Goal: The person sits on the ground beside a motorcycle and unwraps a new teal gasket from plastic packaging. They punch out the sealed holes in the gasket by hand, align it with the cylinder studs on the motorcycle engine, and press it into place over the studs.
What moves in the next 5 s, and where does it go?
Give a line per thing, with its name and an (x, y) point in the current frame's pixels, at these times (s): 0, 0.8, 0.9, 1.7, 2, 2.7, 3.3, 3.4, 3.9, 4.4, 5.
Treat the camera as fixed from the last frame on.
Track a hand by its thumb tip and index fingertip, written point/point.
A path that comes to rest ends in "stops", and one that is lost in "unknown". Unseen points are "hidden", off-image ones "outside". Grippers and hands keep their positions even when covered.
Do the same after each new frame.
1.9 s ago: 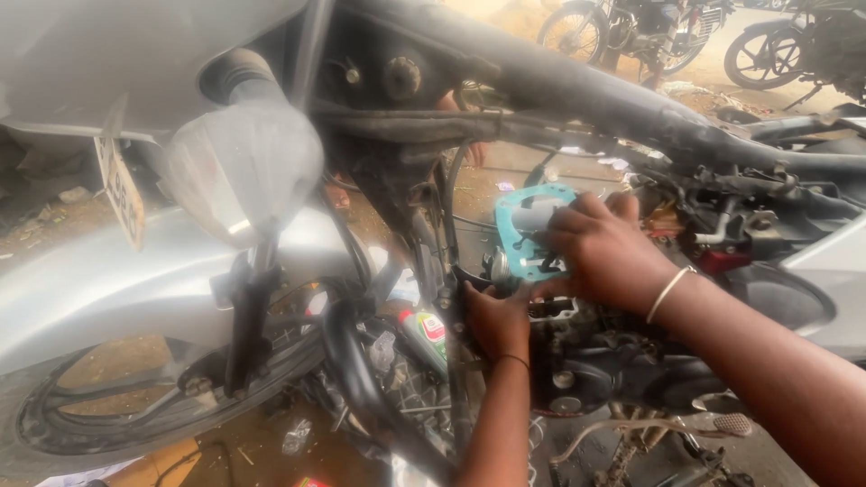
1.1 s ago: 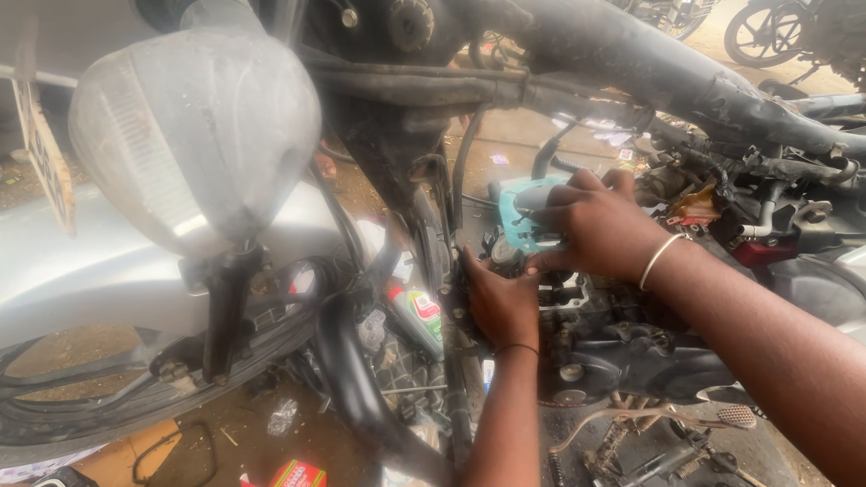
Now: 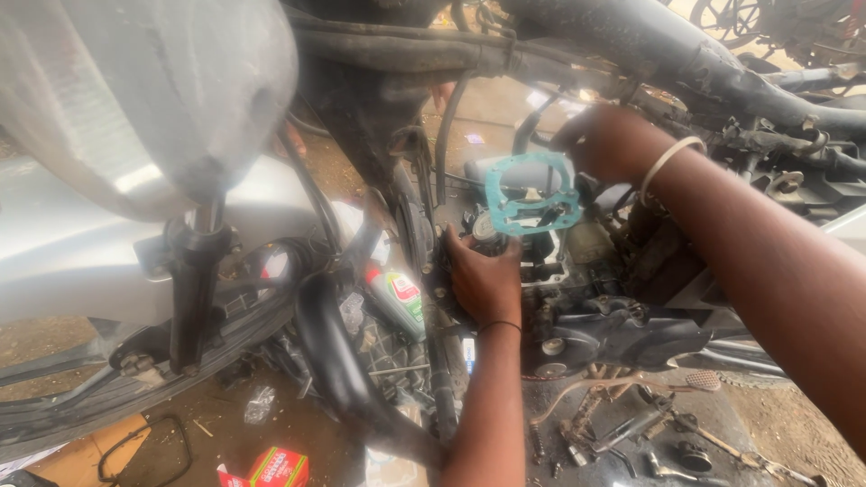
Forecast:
teal gasket: (533, 193) (529, 201) (528, 201) (523, 199) (526, 197) (525, 202) (526, 226) (526, 226) (526, 227) (521, 235) (516, 253)
left hand: (518, 236)/(447, 224) (513, 239)/(447, 225) (511, 239)/(446, 224) (509, 239)/(444, 224) (512, 235)/(449, 226) (509, 237)/(447, 220) (496, 234)/(450, 221) (500, 234)/(451, 220) (509, 236)/(455, 215) (521, 243)/(467, 205) (488, 286)/(470, 251)
right hand: (569, 154)/(558, 157) (567, 161)/(571, 173) (563, 159)/(561, 168) (572, 194)/(561, 200) (571, 188)/(584, 200) (566, 195)/(571, 185) (571, 200)/(578, 191) (555, 201)/(576, 194) (535, 209)/(528, 201) (524, 230)/(488, 196) (515, 233)/(513, 212)

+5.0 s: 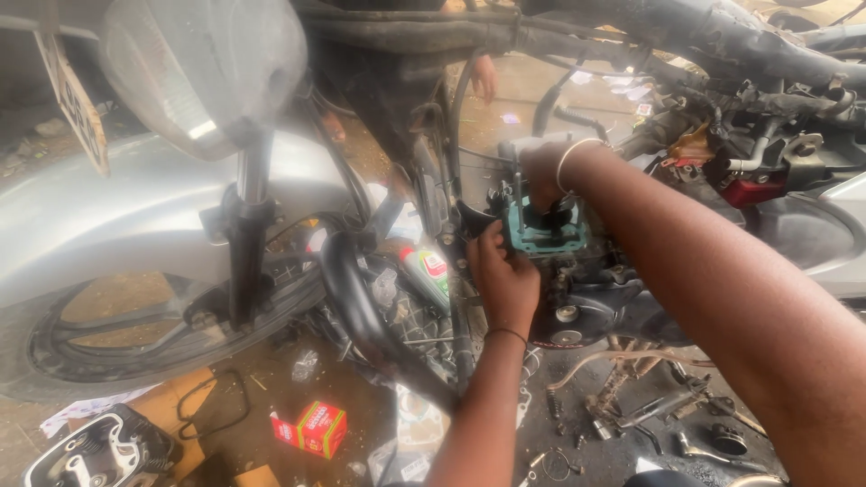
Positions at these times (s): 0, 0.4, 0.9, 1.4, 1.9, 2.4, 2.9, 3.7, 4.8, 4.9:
left hand: (515, 257)/(498, 223) (507, 254)/(497, 240) (512, 254)/(508, 243) (514, 249)/(511, 241) (519, 247)/(511, 243) (524, 250)/(520, 239) (521, 245)/(518, 235) (520, 237)/(499, 223) (530, 229)/(516, 226) (530, 232)/(519, 235)
right hand: (544, 207)/(543, 187) (546, 198)/(542, 186) (547, 205)/(549, 197) (573, 293)/(565, 282) (533, 250)/(520, 222) (531, 236)/(534, 224) (536, 239)/(548, 237) (523, 233)/(542, 239) (522, 230)/(530, 220) (523, 222)/(531, 212)

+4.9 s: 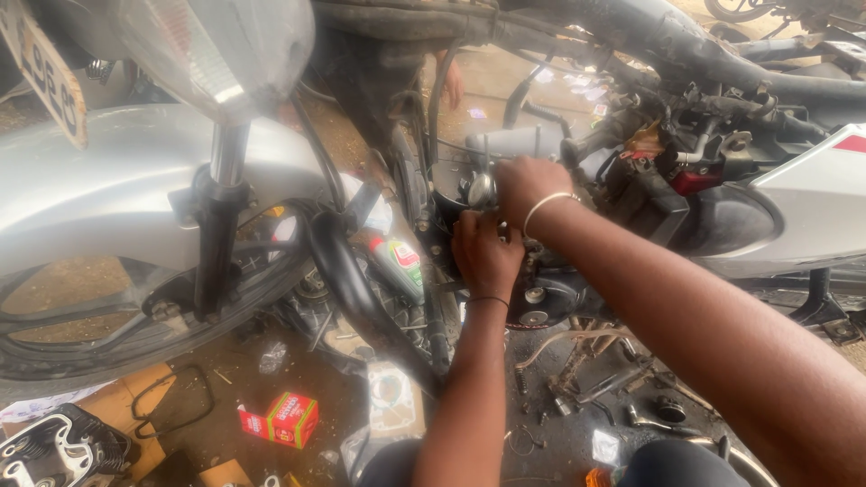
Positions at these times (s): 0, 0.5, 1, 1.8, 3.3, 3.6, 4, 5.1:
teal gasket: (520, 205) (520, 205) (520, 205) (520, 205) (545, 195) (556, 193) (575, 193) (580, 200)
dark timing chain: (502, 225) (513, 221) (514, 187) (520, 189) (511, 177) stops
left hand: (511, 216)/(501, 219) (510, 225)/(504, 223) (500, 224)/(503, 220) (506, 242)/(503, 227) (568, 228)/(556, 200) (556, 222)/(547, 203) (563, 216)/(553, 203) (566, 226)/(557, 219)
right hand: (504, 207)/(511, 197) (513, 202)/(527, 196) (517, 143)/(525, 125) (521, 150)/(518, 136) (520, 138)/(519, 133) (528, 137)/(526, 134) (528, 136)/(525, 128) (530, 144)/(521, 136)

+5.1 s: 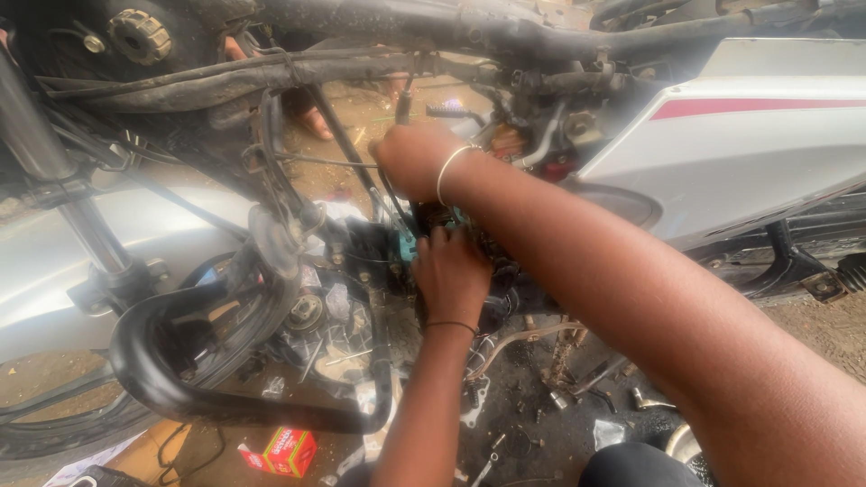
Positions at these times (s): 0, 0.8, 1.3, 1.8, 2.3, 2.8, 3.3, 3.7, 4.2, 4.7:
dark timing chain: (398, 207) (396, 209) (407, 209) (415, 212) (407, 199) (411, 201) (391, 213) (389, 208) (360, 214) (371, 242)
left hand: (473, 241)/(467, 234) (471, 255)/(464, 230) (403, 249)/(397, 239) (412, 247)/(411, 241) (408, 245)/(406, 240) (398, 237)/(377, 209) (387, 235)/(371, 205) (382, 251)/(362, 228) (392, 233)/(386, 234) (388, 242)/(389, 249)
right hand: (402, 173)/(397, 165) (399, 172)/(397, 171) (398, 163)/(400, 170) (410, 170)/(405, 173) (397, 162)/(382, 153) (403, 154)/(390, 150) (380, 163)/(371, 160) (375, 160)/(366, 153) (347, 186)/(339, 178) (314, 210)/(312, 198)

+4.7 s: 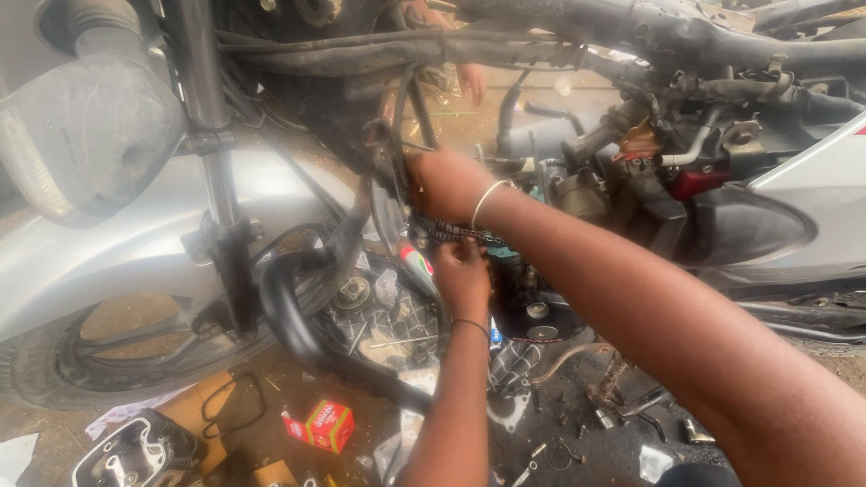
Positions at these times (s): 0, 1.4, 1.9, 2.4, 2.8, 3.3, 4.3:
right hand: (418, 194)/(416, 182) outside outside (609, 337)/(585, 294) (546, 221)/(578, 175) (564, 214)/(568, 194) (564, 322)/(560, 288)

